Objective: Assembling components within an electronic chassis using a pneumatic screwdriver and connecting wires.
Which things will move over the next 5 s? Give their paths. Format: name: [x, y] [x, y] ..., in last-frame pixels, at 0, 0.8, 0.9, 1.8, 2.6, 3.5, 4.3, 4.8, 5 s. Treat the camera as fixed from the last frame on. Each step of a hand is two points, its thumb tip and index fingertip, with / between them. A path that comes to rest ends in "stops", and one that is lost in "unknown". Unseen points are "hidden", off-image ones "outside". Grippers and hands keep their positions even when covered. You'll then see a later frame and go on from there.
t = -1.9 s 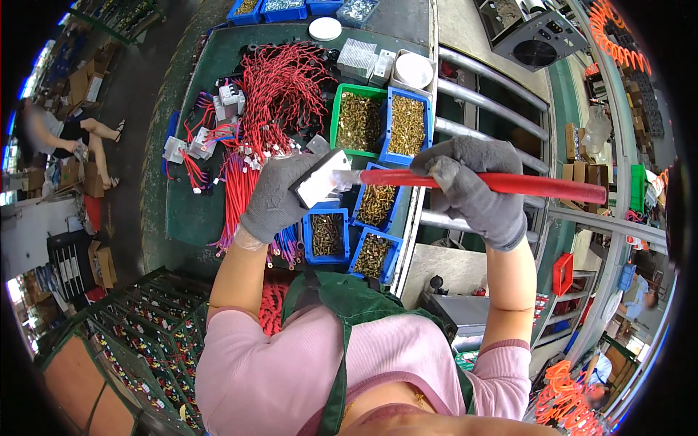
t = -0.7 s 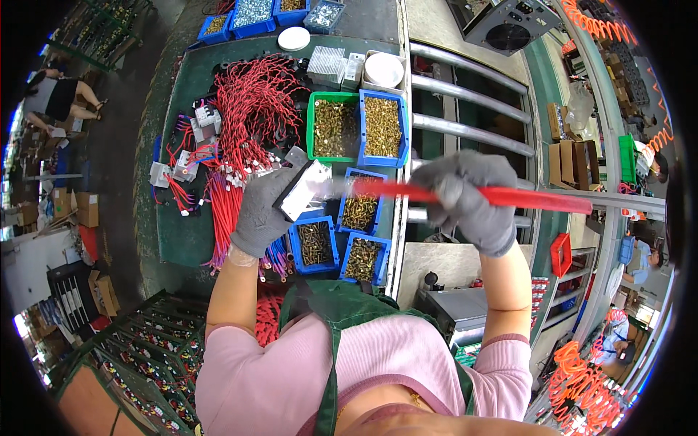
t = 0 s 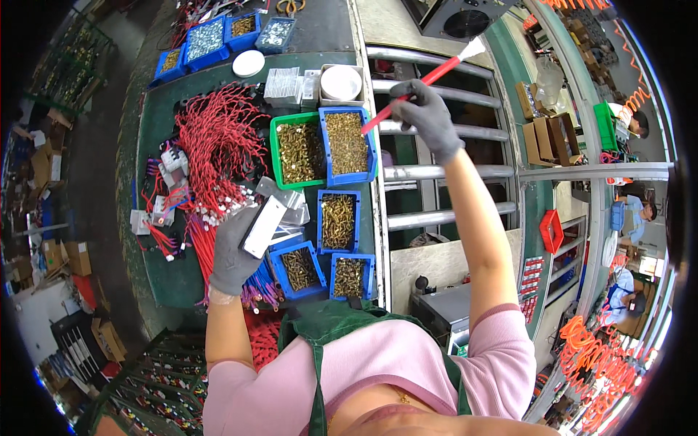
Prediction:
red-handled brush: [423, 83] [360, 84] stops
black rectifier module with wires: [263, 227] [255, 239] [254, 243] [216, 269] [268, 294] [243, 272] [420, 364] [539, 405] [518, 412]
gray circuit breaker with red wires: hidden hidden hidden [243, 230] [243, 239] hidden [451, 291] [496, 365] [502, 374]
left hand: [268, 234]/[265, 210] [274, 248]/[254, 238] [276, 257]/[255, 249] [221, 277]/[231, 268] [261, 297]/[265, 289] [227, 273]/[236, 263] [412, 400]/[492, 299] [543, 409]/[560, 394] [521, 412]/[533, 406]
right hand: [396, 107]/[395, 94] [352, 236]/[354, 237] [352, 233]/[350, 231] [286, 275]/[287, 271] [298, 255]/[295, 252] [333, 243]/[314, 238] [538, 409]/[541, 394] outside outside

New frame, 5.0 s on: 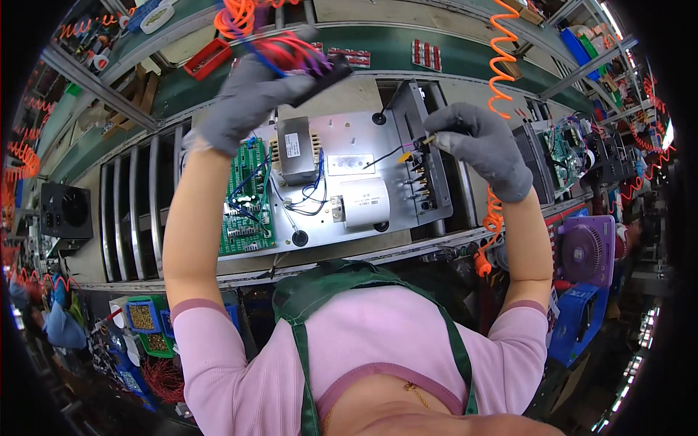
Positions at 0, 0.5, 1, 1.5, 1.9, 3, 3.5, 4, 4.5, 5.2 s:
black rectifier module with wires: [321, 82] [361, 135] [357, 140] [359, 135] [355, 124] [352, 118] [355, 125] [358, 131] [360, 138] [354, 142]
gray circuit breaker with red wires: [195, 207] [327, 94] stops
left hand: [305, 82]/[310, 46] [354, 136]/[355, 99] [345, 103]/[351, 111] [348, 101]/[353, 110] [332, 82]/[353, 91] [357, 107]/[371, 106] [363, 110]/[373, 104] [359, 106]/[371, 104] [343, 109]/[348, 110] [348, 124]/[347, 114]
right hand: [440, 138]/[428, 124] [389, 118]/[384, 110] [387, 123]/[383, 120] [390, 120]/[380, 110] [397, 102]/[388, 91] [367, 142]/[347, 134] [347, 141]/[338, 137] [349, 137]/[333, 131] [415, 291]/[416, 283] [431, 255]/[447, 249]

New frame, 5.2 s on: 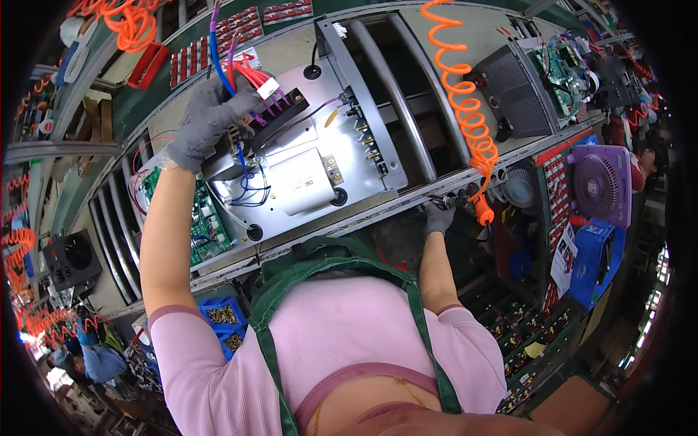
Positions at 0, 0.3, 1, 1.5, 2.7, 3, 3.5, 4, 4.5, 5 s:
black rectifier module with wires: [275, 114] [272, 119] [290, 125] [286, 126] [290, 135] [291, 133] [279, 139] [279, 136] [280, 134] [286, 142]
pneumatic screwdriver: [449, 201] [476, 204] [430, 2] [390, 12] [345, 41] [320, 42] [310, 31] [267, 43] [270, 43] [261, 52]
left hand: [257, 98]/[260, 85] [272, 109]/[254, 103] [285, 102]/[288, 96] [286, 104]/[288, 97] [297, 124]/[287, 108] [284, 121]/[278, 112] [271, 125]/[264, 118] [272, 120]/[262, 111] [277, 118]/[269, 112] [275, 141]/[270, 123]
right hand: [427, 203]/[445, 193] [492, 194]/[502, 176] [354, 25]/outside [326, 31]/[313, 34] [288, 83]/[284, 29] [269, 94]/[266, 49] [257, 99]/[255, 47] [231, 113]/[234, 71] [251, 119]/[235, 77] [252, 120]/[226, 85]

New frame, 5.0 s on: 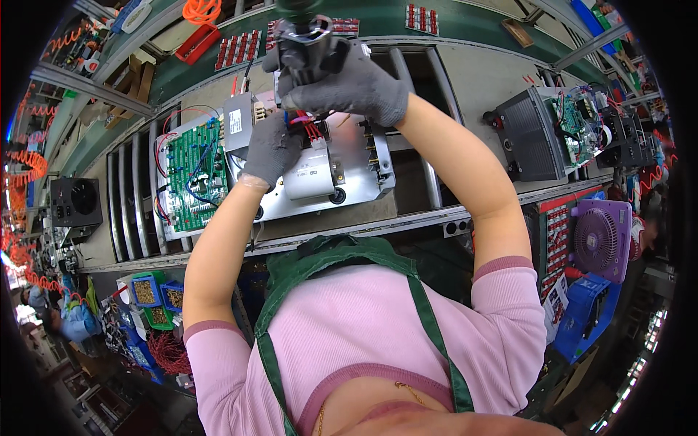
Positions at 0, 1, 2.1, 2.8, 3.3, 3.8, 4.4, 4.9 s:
pneumatic screwdriver: [304, 52] [312, 41] [259, 8] [271, 60] [258, 74] [292, 72] [279, 74] [272, 73]
left hand: [298, 136]/[297, 120] [307, 134]/[308, 111] [296, 182]/[298, 165] [298, 181]/[299, 163] [302, 182]/[301, 159] [303, 179]/[304, 159] [302, 177]/[301, 160] [296, 175]/[292, 170]
right hand: [286, 103]/[271, 72] [279, 87]/[281, 63] [258, 39]/[227, 0] [248, 108]/[233, 68] [241, 135]/[222, 97] [266, 124]/[248, 83] [257, 128]/[240, 99] [249, 124]/[235, 93]

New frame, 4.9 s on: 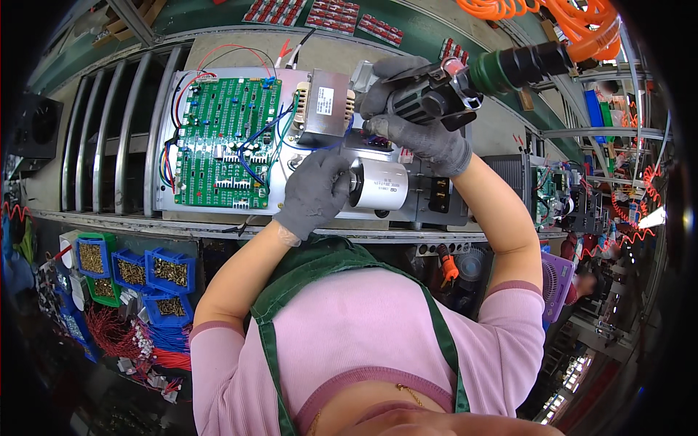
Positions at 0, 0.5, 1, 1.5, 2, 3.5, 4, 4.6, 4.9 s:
gray circuit breaker with red wires: [365, 77] [365, 77] [365, 77] [365, 77] [365, 77] [365, 77] [365, 77] [390, 82] [425, 57]
pneumatic screwdriver: [438, 95] [439, 90] [441, 91] [441, 93] [519, 135] [488, 129] [487, 126] [487, 128] [501, 200]
left hand: [345, 175]/[342, 169] [341, 182]/[334, 186] [343, 180]/[335, 184] [345, 179]/[335, 183] [338, 182]/[332, 182] [341, 183]/[336, 184] [381, 36]/[354, 35] [417, 95]/[393, 92] [424, 65]/[404, 31]
right hand: [376, 122]/[379, 81] [375, 120]/[374, 98] [375, 120]/[376, 91] [375, 122]/[377, 79] [479, 129]/[489, 87] [434, 140]/[437, 109] [428, 136]/[438, 100] [434, 142]/[446, 102] [446, 194]/[472, 158]

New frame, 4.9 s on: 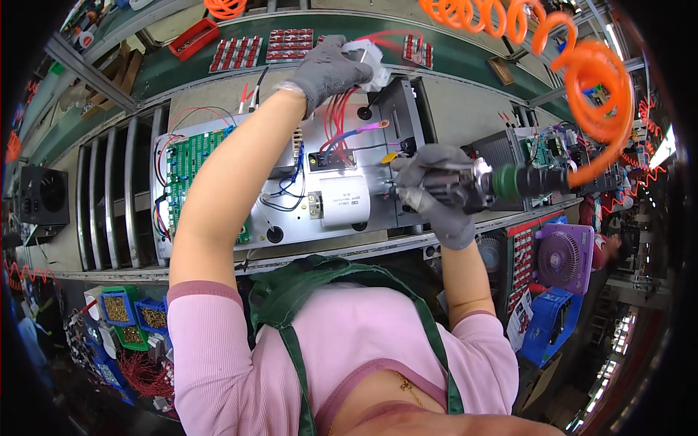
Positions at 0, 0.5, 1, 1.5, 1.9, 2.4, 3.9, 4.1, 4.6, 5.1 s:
gray circuit breaker with red wires: [365, 65] [381, 93] [390, 91] [358, 77] [372, 111] [374, 111] [372, 121] stops
pneumatic screwdriver: [464, 186] [457, 202] [455, 204] [456, 207] [453, 208] [455, 210] [474, 176] [470, 177] [470, 177] [475, 185]
left hand: [365, 73]/[341, 46] [367, 120]/[372, 71] [381, 111]/[385, 75] [361, 101]/[346, 64] [373, 128]/[359, 96] [364, 126]/[354, 94] [158, 316]/[157, 316] [156, 315]/[152, 315] [151, 324]/[148, 320] [148, 329]/[148, 322]
right hand: [404, 195]/[419, 152] [400, 215]/[411, 176] [399, 216]/[411, 175] [402, 220]/[413, 182] [401, 219]/[411, 181] [400, 219]/[411, 183] [433, 173]/[436, 149] [437, 173]/[441, 147] [439, 184]/[439, 148] [435, 197]/[441, 147]

